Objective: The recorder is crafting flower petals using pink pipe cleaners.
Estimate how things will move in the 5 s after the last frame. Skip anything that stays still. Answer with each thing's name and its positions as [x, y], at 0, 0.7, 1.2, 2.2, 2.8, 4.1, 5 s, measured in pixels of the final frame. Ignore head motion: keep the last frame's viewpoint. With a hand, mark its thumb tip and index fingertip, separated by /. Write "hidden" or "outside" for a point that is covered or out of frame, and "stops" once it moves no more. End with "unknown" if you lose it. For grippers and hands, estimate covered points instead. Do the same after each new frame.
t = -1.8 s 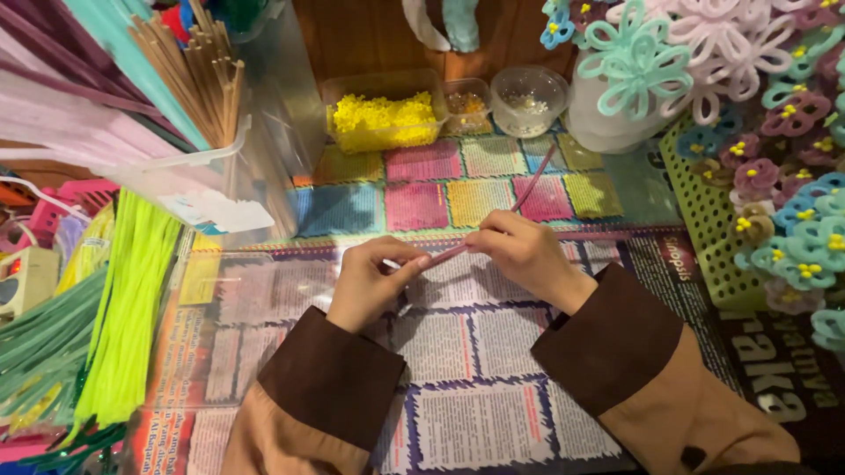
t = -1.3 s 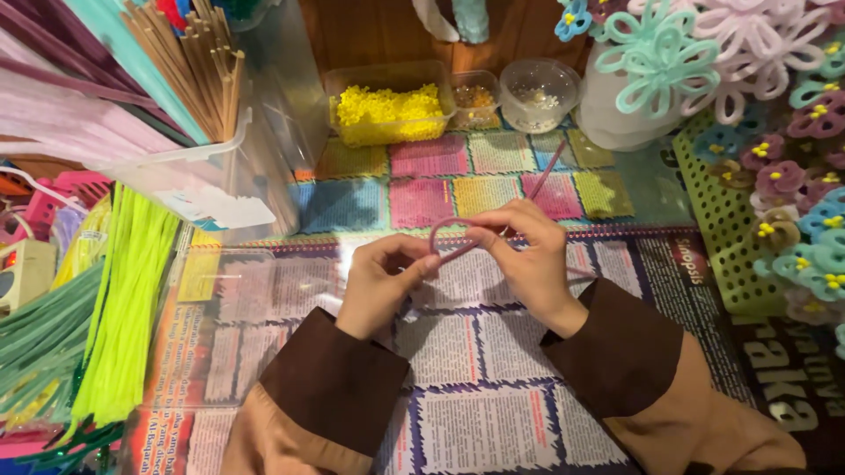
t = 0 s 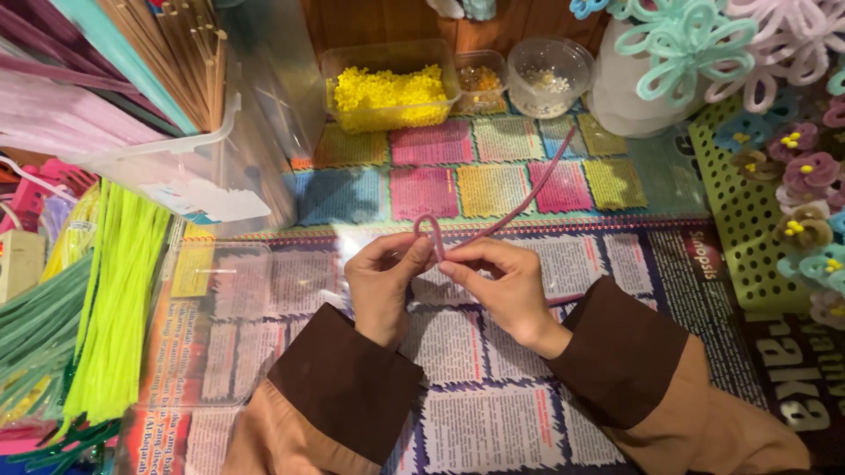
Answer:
pink pipe cleaner for looped petals: [433, 241] [438, 245] [430, 252] [464, 305] [470, 272] [437, 254] [455, 263]
left hand: [423, 246]/[420, 236] [442, 261]/[443, 250] [441, 268]/[436, 262] [456, 309]/[456, 317] [464, 285]/[464, 275] [432, 261]/[432, 251] [454, 276]/[454, 272]
right hand: [448, 271]/[447, 258] [454, 268]/[455, 256] [450, 274]/[453, 269] [490, 293]/[475, 285] [474, 272]/[477, 270] [458, 294]/[455, 256] [482, 242]/[477, 237]

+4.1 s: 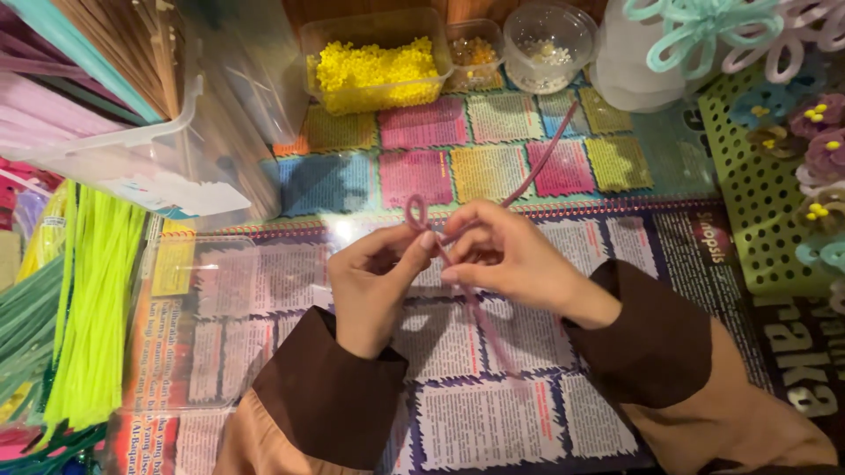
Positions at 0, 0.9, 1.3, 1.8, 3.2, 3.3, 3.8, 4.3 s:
pink pipe cleaner for looped petals: [430, 235] [450, 244] [451, 242] [451, 242] [458, 261] [457, 258] [454, 254] [451, 251]
left hand: [425, 243]/[425, 232] [449, 258]/[450, 254] [453, 258]/[455, 258] [449, 259]/[457, 262] [456, 278]/[455, 260] [456, 275]/[456, 257] [451, 273]/[456, 268] [455, 270]/[453, 262]
right hand: [453, 278]/[450, 236] [479, 221]/[473, 215] [477, 220]/[472, 213] [476, 248]/[472, 230] [475, 252]/[472, 267] [479, 252]/[480, 267] [486, 239]/[473, 235] [476, 239]/[474, 221]

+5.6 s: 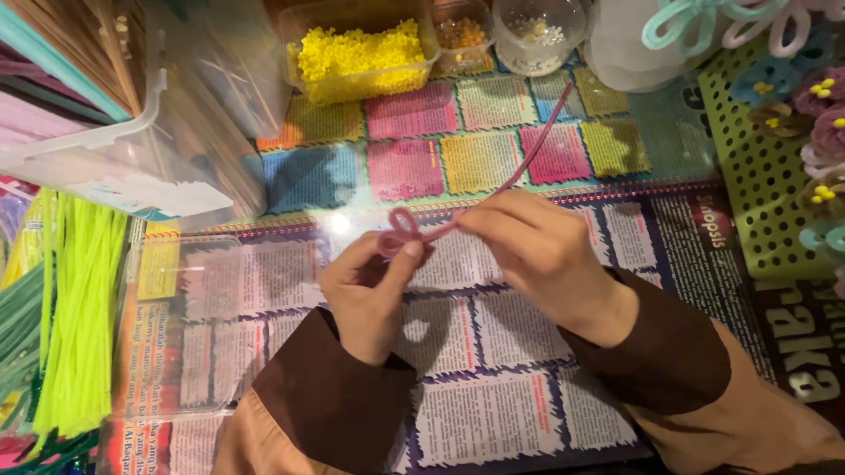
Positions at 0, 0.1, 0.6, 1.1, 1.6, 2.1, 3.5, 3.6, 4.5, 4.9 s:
pink pipe cleaner for looped petals: [408, 235] [423, 241] [410, 228] [440, 244] [431, 232] [432, 253] [451, 271] [448, 270] [441, 255] [433, 256]
left hand: [413, 245]/[412, 250] [429, 254]/[427, 256] [411, 238]/[416, 234] [443, 256]/[440, 248] [427, 242]/[435, 240] [431, 261]/[436, 254] [453, 285]/[457, 276] [450, 282]/[458, 279] [455, 275]/[452, 246] [434, 271]/[442, 258]
right hand: [473, 228]/[466, 217] [488, 221]/[473, 206] [485, 231]/[471, 211] [472, 215]/[467, 205] [468, 223]/[456, 205] [489, 268]/[475, 252] [509, 270]/[502, 262] [506, 271]/[491, 262] [476, 243]/[471, 238] [476, 260]/[459, 231]

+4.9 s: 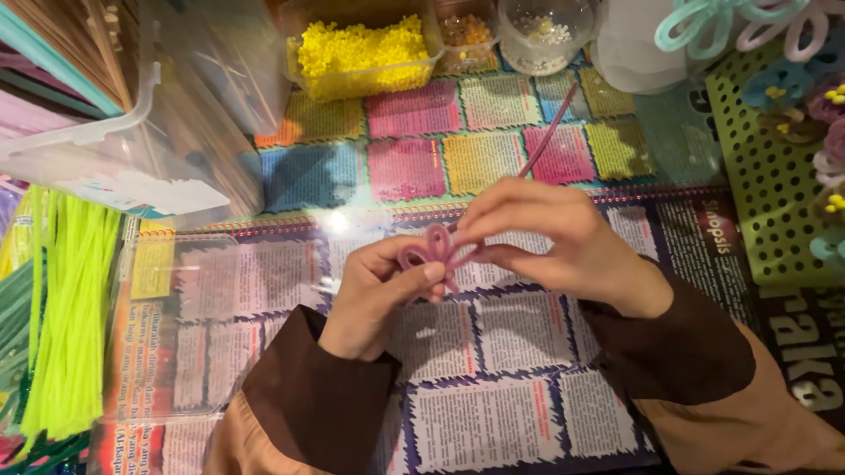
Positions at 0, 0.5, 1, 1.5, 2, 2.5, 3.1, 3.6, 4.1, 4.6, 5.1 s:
pink pipe cleaner for looped petals: [436, 253] [456, 264] [436, 239] [438, 249] [436, 245] [444, 236] [445, 250] [440, 246] [443, 249] stops
left hand: [435, 268]/[444, 255] [445, 280]/[452, 259] [434, 256]/[432, 231] [447, 263]/[448, 245] [446, 260]/[442, 236] [442, 258]/[434, 233] [452, 262]/[451, 248] [445, 256]/[448, 249] [446, 259]/[452, 245] [442, 257]/[446, 249] [452, 268]/[456, 251]
right hand: [480, 258]/[463, 228] [471, 245]/[466, 254] [482, 224]/[472, 214] [473, 239]/[464, 218] [474, 232]/[465, 206] [479, 218]/[467, 196] [470, 234]/[461, 220] [476, 227]/[459, 212] [472, 244]/[450, 215] [474, 242]/[459, 212] [483, 260]/[467, 240]

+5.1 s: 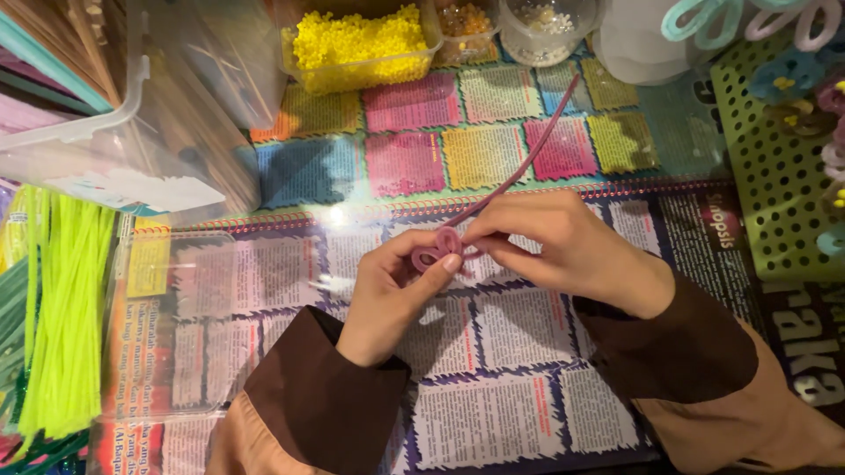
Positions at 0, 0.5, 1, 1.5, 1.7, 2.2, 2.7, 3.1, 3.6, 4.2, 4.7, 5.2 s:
pink pipe cleaner for looped petals: [440, 248] [445, 259] [439, 250] [436, 245] [432, 247] [432, 247] [433, 262] [432, 252] [437, 242] [415, 236] [418, 240] [429, 248]
left hand: [452, 263]/[456, 246] [458, 269]/[456, 255] [449, 262]/[449, 247] [443, 257]/[442, 245] [443, 257]/[442, 242] [442, 256]/[443, 244] [452, 270]/[449, 264] [441, 259]/[440, 257] [438, 250]/[440, 238] [414, 238]/[421, 235] [420, 244]/[426, 239] [429, 256]/[436, 237]
right hand: [484, 255]/[467, 235] [489, 261]/[474, 247] [476, 249]/[467, 228] [473, 234]/[460, 214] [477, 233]/[466, 216] [498, 242]/[463, 235] [492, 259]/[468, 249] [506, 222]/[480, 218] [475, 232]/[461, 219] [463, 251]/[446, 231] [469, 247]/[453, 240] [456, 253]/[454, 256]

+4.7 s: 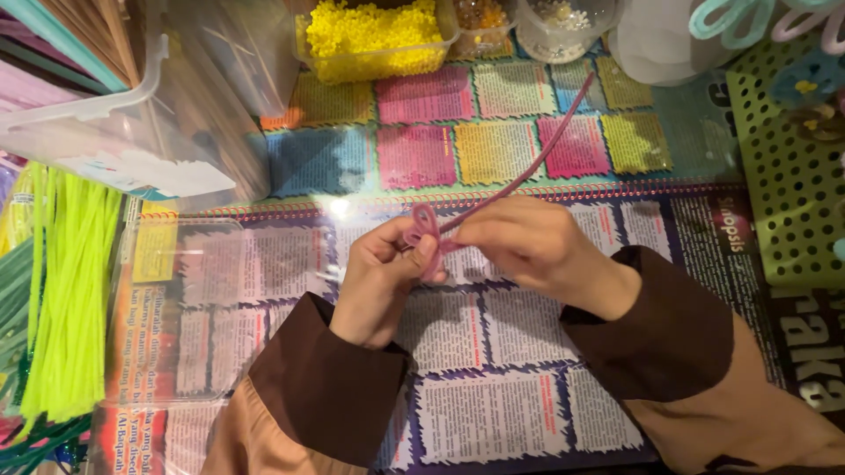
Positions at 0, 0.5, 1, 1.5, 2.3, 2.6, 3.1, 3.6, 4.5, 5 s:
left hand: [429, 240]/[435, 235] [439, 253]/[445, 234] [431, 246]/[438, 231] [439, 255]/[438, 231] [428, 250]/[428, 229] [430, 249]/[422, 211] [430, 246]/[428, 235] [429, 242]/[425, 243] [445, 255]/[442, 255] [443, 241]/[444, 242]
right hand: [480, 244]/[464, 237] [466, 251]/[463, 253] [487, 236]/[465, 221] [458, 250]/[462, 245] [472, 239]/[459, 227] [459, 244]/[461, 234] [454, 251]/[458, 239] [461, 241]/[456, 218] [466, 245]/[467, 228] [472, 228]/[462, 224]

